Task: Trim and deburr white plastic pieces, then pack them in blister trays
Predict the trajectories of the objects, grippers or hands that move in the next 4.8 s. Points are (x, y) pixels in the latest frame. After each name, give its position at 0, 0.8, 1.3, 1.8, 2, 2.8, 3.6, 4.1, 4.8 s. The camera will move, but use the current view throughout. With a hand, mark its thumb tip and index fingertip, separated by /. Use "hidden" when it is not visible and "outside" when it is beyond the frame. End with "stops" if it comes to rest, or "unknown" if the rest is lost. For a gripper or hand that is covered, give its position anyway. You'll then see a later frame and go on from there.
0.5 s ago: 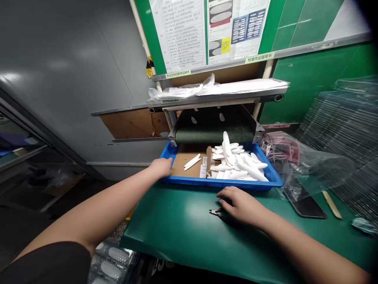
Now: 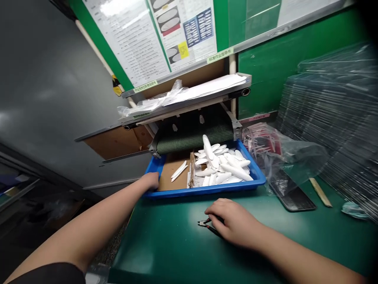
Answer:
single white plastic piece: hidden (163, 166) (174, 173) stops
bunch of white plastic pieces: (211, 154) (211, 154) (211, 154) (211, 154) (211, 154) (211, 154) (211, 151) (211, 155) (207, 133)
left hand: (159, 186)/(156, 182) (163, 168)/(164, 162) (193, 186)/(196, 180) (185, 188)/(189, 182) (182, 187)/(187, 183) (186, 190)/(192, 184) (188, 191)/(193, 182) stops
right hand: (211, 216)/(204, 217) (211, 217)/(207, 217) (214, 202)/(209, 200) (214, 188)/(211, 186) (211, 188)/(208, 186) (218, 191)/(214, 188) (204, 160)/(212, 149) (210, 159)/(214, 152) (201, 141)/(206, 135)

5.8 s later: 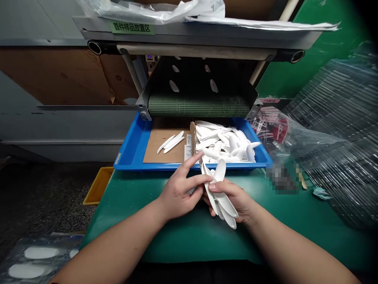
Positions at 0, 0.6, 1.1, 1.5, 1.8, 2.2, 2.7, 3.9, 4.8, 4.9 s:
bunch of white plastic pieces: (219, 194) (212, 189) (215, 191) (218, 190) (221, 184) (212, 186) (209, 182) (211, 192) (218, 185) (221, 183)
left hand: (201, 184)/(213, 180) (204, 177)/(204, 184) (187, 180)/(196, 166) (193, 177)/(198, 178) (201, 181)/(201, 173) (203, 190)/(202, 181) (211, 185)/(206, 185) (211, 188)/(216, 183) (206, 175)/(205, 185) (206, 174)/(207, 183)
right hand: (208, 187)/(204, 187) (203, 183)/(200, 176) (208, 181)/(199, 187) (209, 177)/(204, 188) (215, 171)/(217, 180) (211, 174)/(210, 179) (210, 178)/(213, 179) (211, 185)/(208, 185) (218, 170)/(218, 172) (222, 167)/(220, 169)

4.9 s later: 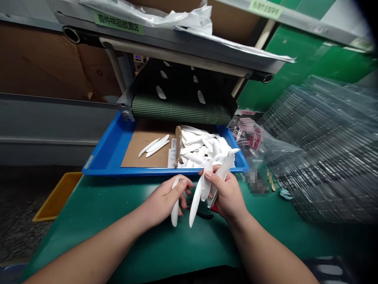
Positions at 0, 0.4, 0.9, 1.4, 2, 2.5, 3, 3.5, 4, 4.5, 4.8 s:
bunch of white plastic pieces: (204, 187) (206, 184) (205, 187) (206, 189) (202, 188) (189, 221) (196, 204) (193, 196) (179, 194) (189, 200) (193, 201)
left hand: (190, 179)/(191, 188) (192, 175)/(189, 177) (198, 202)/(198, 189) (197, 198)/(196, 188) (192, 193)/(189, 192) (195, 184)/(193, 198) (195, 185)/(195, 196) (189, 184)/(184, 179) (169, 171)/(170, 177) (175, 172)/(174, 173) (181, 176)/(179, 185)
right hand: (206, 171)/(204, 174) (209, 169)/(205, 172) (206, 172)/(204, 175) (203, 179)/(198, 179) (196, 179)/(196, 183) (191, 218)/(171, 220) (196, 198)/(190, 192) (182, 199)/(188, 196) (185, 200)/(179, 193) (203, 174)/(193, 188) (207, 172)/(197, 184)

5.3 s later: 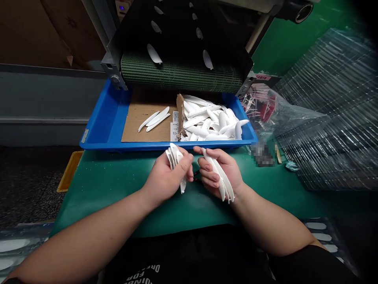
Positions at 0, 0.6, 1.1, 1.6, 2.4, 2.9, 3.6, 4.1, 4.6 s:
bunch of white plastic pieces: (200, 172) (198, 196) (181, 160) (184, 162) (190, 166) (184, 165) (190, 164) stops
left hand: (194, 156)/(190, 163) (211, 198)/(215, 182) (198, 162)/(194, 154) (201, 166)/(196, 153) (206, 173)/(203, 162) (192, 157)/(190, 157) (193, 161)/(193, 157) (206, 172)/(203, 162) (204, 171)/(203, 161)
right hand: (206, 150)/(196, 149) (192, 163)/(186, 169) (185, 176)/(177, 162) (184, 174)/(180, 157) (191, 169)/(185, 160) (182, 180)/(183, 168) (180, 175)/(183, 167) (189, 177)/(183, 162) (194, 178)/(188, 172)

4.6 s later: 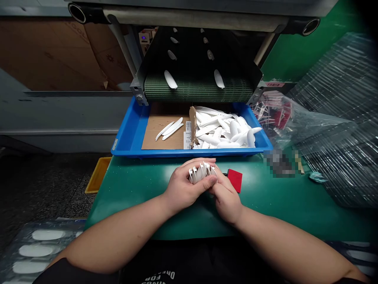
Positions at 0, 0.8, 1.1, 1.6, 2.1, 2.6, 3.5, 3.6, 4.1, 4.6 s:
bunch of white plastic pieces: (202, 172) (204, 170) (208, 172) (206, 175) (190, 159) (190, 158) (195, 195) (193, 199) (202, 202) (201, 204)
left hand: (217, 176)/(215, 167) (217, 176)/(215, 164) (220, 178)/(220, 162) (222, 184)/(221, 169) (204, 157)/(203, 150) (210, 163)/(203, 151) (206, 198)/(202, 190) (206, 203)/(202, 192) (217, 214)/(214, 205) (208, 213)/(209, 208)
right hand: (207, 184)/(201, 177) (204, 183)/(199, 168) (203, 184)/(204, 167) (199, 186)/(201, 169) (205, 171)/(201, 160) (202, 173)/(203, 161) (195, 205)/(184, 183) (196, 216)/(182, 192) (195, 228)/(178, 201) (192, 235)/(178, 199)

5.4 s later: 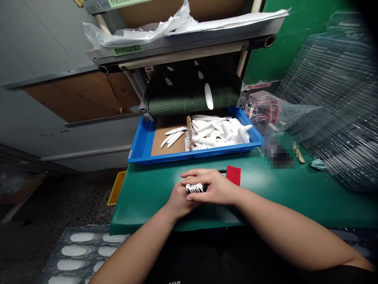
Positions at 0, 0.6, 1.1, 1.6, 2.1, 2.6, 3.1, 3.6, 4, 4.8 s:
bunch of white plastic pieces: (195, 189) (197, 181) (199, 177) (198, 179) (201, 176) (199, 175) (199, 175) (196, 178) (193, 179) (193, 179)
left hand: (205, 197)/(204, 189) (208, 193)/(200, 177) (198, 185)/(200, 179) (198, 185)/(201, 175) (202, 183)/(203, 171) (199, 182)/(202, 171) (203, 183)/(203, 175) (208, 188)/(202, 178) (204, 185)/(200, 174) (205, 186)/(200, 175)
right hand: (188, 203)/(180, 185) (190, 184)/(184, 176) (190, 179)/(186, 175) (191, 177)/(188, 174) (190, 178)/(189, 171) (189, 181)/(185, 170) (190, 178)/(185, 163) (189, 189)/(183, 168) (197, 188)/(187, 169) (197, 184)/(188, 168)

